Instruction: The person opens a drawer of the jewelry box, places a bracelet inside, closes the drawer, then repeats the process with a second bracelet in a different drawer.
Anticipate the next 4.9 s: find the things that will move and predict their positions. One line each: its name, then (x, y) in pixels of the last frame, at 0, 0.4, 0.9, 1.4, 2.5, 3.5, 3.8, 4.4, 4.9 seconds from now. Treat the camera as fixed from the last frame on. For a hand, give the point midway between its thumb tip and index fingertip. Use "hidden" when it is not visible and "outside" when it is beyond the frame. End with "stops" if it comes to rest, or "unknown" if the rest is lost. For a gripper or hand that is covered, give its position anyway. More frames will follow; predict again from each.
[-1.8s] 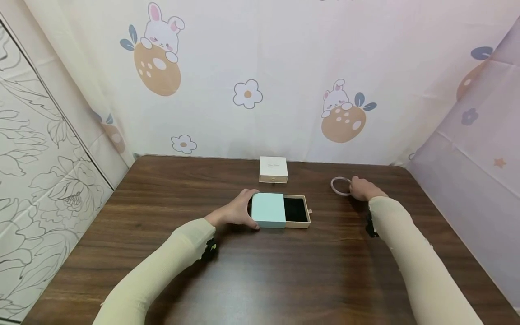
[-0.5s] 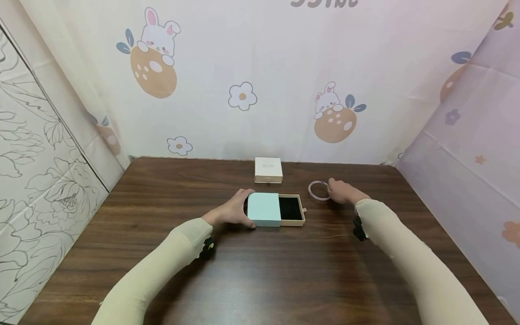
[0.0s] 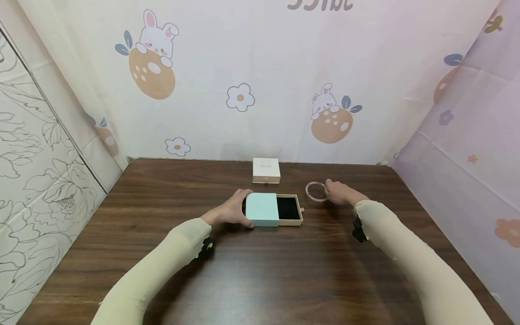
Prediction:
pale pink bangle bracelet: (317, 191) (316, 195) (315, 198) (311, 202) (297, 204) (289, 205) stops
right hand: (336, 190) (334, 192) (333, 196) (328, 199) (314, 200) (306, 200) (306, 200) stops

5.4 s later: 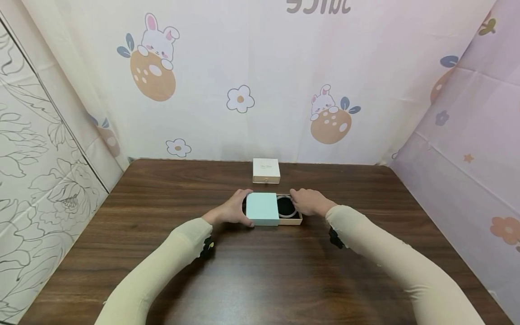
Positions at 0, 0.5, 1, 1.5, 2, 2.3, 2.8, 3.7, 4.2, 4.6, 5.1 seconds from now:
right hand: (301, 202) (302, 202) (309, 198) (312, 209) (307, 208) (307, 209) (306, 208) (303, 208) (300, 209) stops

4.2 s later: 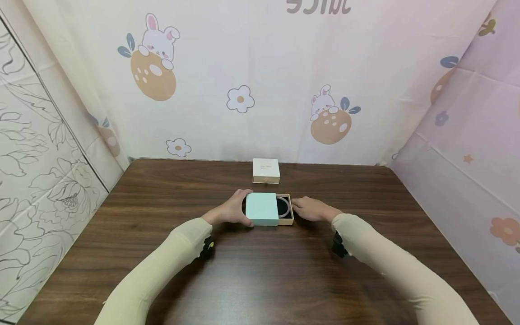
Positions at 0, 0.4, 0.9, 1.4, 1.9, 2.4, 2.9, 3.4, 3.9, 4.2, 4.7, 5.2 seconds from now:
right hand: (299, 209) (298, 210) (297, 210) (294, 210) (294, 210) (293, 210) (293, 209) (290, 208) (288, 207) (286, 206) stops

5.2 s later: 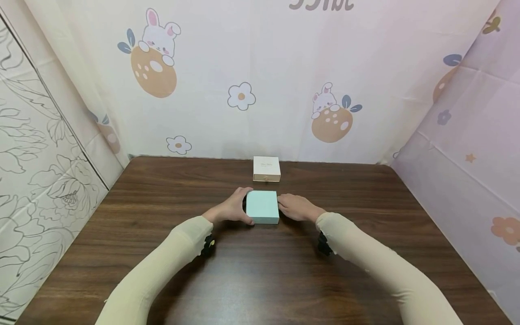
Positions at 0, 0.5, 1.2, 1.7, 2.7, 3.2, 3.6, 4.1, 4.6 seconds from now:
mint green jewelry box with drawer: (262, 207) (262, 207) (262, 207) (260, 205) (263, 199) (259, 197) (256, 193) (247, 186) (237, 175)
left hand: (261, 206) (260, 204) (260, 215) (259, 212) (253, 201) (248, 192) (246, 187) (237, 182) (229, 174)
right hand: (284, 204) (288, 193) (280, 195) (280, 196) (285, 200) (280, 200) (277, 198) (267, 190) (255, 182)

